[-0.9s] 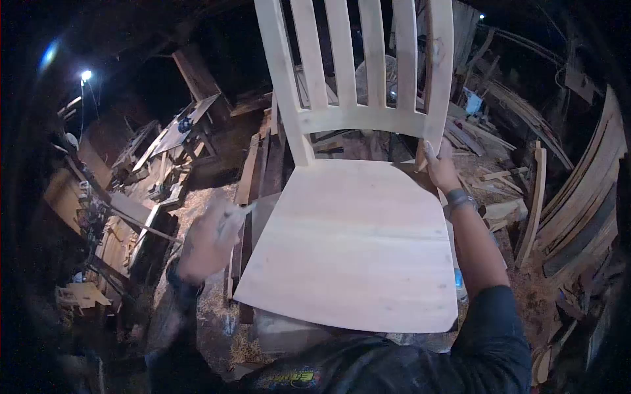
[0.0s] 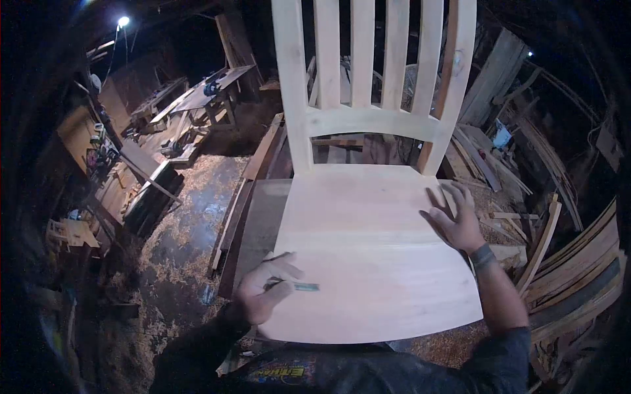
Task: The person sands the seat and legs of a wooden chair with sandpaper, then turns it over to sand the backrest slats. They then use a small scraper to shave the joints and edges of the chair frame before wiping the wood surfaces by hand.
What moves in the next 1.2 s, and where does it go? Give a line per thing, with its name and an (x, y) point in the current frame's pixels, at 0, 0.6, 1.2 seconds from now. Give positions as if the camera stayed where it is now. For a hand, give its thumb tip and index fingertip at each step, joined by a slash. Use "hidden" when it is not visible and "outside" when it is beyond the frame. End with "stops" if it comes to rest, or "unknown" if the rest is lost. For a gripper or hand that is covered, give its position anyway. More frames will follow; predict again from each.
wooden chair with slatted back: (363, 179) (358, 178) (345, 172)
small metal scraper: (304, 287) (314, 135) (302, 112)
left hand: (289, 284)/(289, 278) (280, 82)/(272, 80) (308, 30)/(302, 44)
right hand: (436, 210)/(435, 189) (328, 141)/(317, 140) (284, 129)/(289, 119)

